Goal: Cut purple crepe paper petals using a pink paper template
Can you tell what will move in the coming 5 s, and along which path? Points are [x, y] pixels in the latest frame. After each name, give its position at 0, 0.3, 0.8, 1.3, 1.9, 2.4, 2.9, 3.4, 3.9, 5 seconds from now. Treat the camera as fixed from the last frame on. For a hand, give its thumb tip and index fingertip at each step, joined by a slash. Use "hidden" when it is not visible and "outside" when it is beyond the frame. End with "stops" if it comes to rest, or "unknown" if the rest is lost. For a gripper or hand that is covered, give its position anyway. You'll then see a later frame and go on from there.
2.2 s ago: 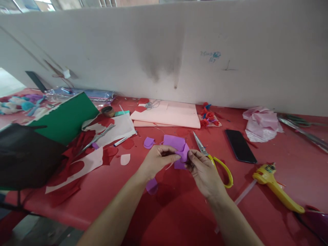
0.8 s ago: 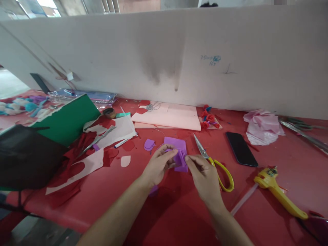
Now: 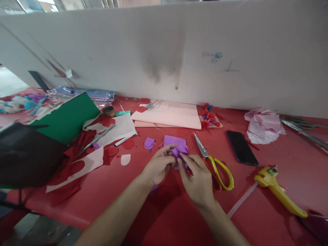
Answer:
stack of purple crepe petals: [179, 152] [179, 155] [151, 149] [138, 153] stops
pink paper petal template: hidden hidden [167, 160] [166, 167] [198, 148] [202, 146] [194, 149] [189, 149] [184, 154] [183, 152]
folded purple crepe paper sheet: [175, 143] [175, 143] [175, 143] [175, 143] [175, 143] [177, 150] [182, 138] [175, 142] [173, 139] [173, 136]
left hand: [179, 162]/[179, 146] [180, 152]/[177, 148] [153, 148]/[152, 144] [134, 150]/[136, 142] [169, 152]/[170, 153] [172, 151]/[167, 148] [181, 144]/[176, 138] [181, 149]/[180, 147] [181, 150]/[179, 148] [183, 154]/[179, 143]
right hand: [183, 162]/[179, 154] [190, 157]/[185, 155] [169, 171]/[165, 168] [170, 174]/[167, 177] [203, 149]/[208, 144] [202, 151]/[205, 148] [196, 154]/[197, 152] [191, 153]/[190, 151] [187, 157]/[189, 164] [189, 156]/[188, 150]

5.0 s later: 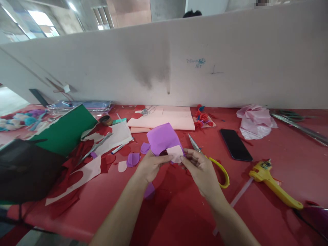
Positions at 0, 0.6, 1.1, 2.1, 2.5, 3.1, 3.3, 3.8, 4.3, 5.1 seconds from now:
folded purple crepe paper sheet: [164, 139] [165, 139] [165, 138] [164, 141] [162, 139] [164, 138] [164, 138] [163, 138] [168, 139] [139, 144]
left hand: [174, 156]/[171, 145] [173, 154]/[171, 148] [173, 155]/[172, 149] [173, 151]/[169, 148] [173, 150]/[170, 147] [176, 151]/[175, 150] [177, 152]/[176, 150] [175, 151]/[172, 148] [175, 152]/[172, 150] [141, 142]/[146, 138]
right hand: [181, 157]/[180, 151] [180, 157]/[179, 153] [176, 159]/[176, 155] [178, 157]/[179, 157] [180, 156]/[183, 157] [179, 156]/[180, 162] [179, 156]/[179, 162] [183, 154]/[184, 154] [180, 157]/[181, 157] [212, 176]/[207, 165]

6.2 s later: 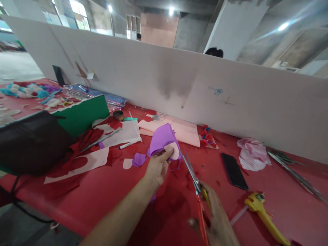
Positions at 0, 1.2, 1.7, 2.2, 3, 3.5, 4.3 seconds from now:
pink paper petal template: [173, 151] [173, 152] [177, 155] [181, 160] [183, 166] [190, 181] [190, 185]
folded purple crepe paper sheet: [163, 139] [163, 140] [169, 141] [173, 143] [182, 147] [195, 161] [197, 165]
scissors with yellow and red handles: [198, 188] [188, 187] [191, 190] [195, 193] [215, 209] [228, 220] hidden
left hand: [174, 148]/[169, 144] [175, 149]/[170, 147] [181, 152]/[176, 151] [185, 157]/[181, 153] [188, 163]/[184, 161] [195, 183]/[188, 178] [195, 188]/[190, 182]
right hand: [192, 210]/[200, 184] [186, 200]/[186, 181] unknown

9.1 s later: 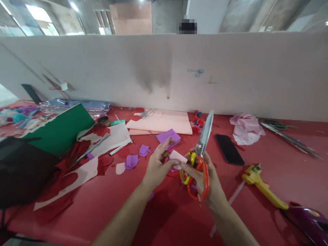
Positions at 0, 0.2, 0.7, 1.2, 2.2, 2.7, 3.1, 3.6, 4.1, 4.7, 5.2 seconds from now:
pink paper petal template: [178, 159] [180, 160] [171, 156] [160, 150] [142, 146] [144, 147] [148, 150] [150, 150] [181, 180] [177, 161] [158, 150]
scissors with yellow and red handles: [199, 154] [204, 158] [205, 156] [194, 161] hidden hidden hidden [191, 174] [194, 166] [203, 157] [184, 166]
stack of purple crepe petals: [175, 167] [179, 165] [171, 155] [158, 145] [142, 145] [145, 146] [148, 148] [150, 145] [180, 173] [176, 154] [158, 144]
left hand: [180, 161]/[172, 136] [183, 163]/[180, 149] [173, 156]/[174, 155] [162, 148]/[161, 150] [143, 145]/[143, 146] [146, 147]/[146, 147] [148, 149]/[150, 148] [151, 148]/[151, 146] [183, 179]/[185, 160] [181, 158]/[179, 157] [164, 149]/[161, 152]
right hand: [182, 163]/[191, 152] [186, 164]/[195, 154] [192, 162]/[199, 151] [188, 173]/[190, 159] unknown

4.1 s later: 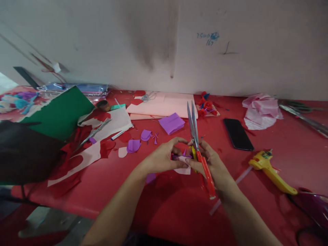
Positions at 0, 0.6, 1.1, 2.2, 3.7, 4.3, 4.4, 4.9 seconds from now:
pink paper petal template: [183, 165] [179, 146] [158, 135] [162, 140] [179, 158] [181, 149] [175, 143] [165, 137]
scissors with yellow and red handles: [198, 152] [209, 142] [187, 151] [188, 153] [196, 145] [207, 142] [202, 143] [186, 150]
stack of purple crepe petals: [182, 158] [178, 139] [158, 129] [161, 132] [179, 151] [184, 143] [179, 137] [166, 133]
left hand: [186, 165]/[188, 145] [184, 143]/[182, 142] [165, 133]/[161, 137] [167, 139]/[161, 144] [179, 161]/[181, 153] [186, 145]/[185, 145] [181, 140]/[179, 141] [169, 134]/[169, 136]
right hand: [185, 158]/[190, 146] [192, 150]/[201, 140] [183, 166]/[184, 149] [187, 167]/[184, 152] [183, 159]/[189, 144] [189, 149]/[197, 141] [186, 152]/[194, 139] [182, 159]/[184, 146]

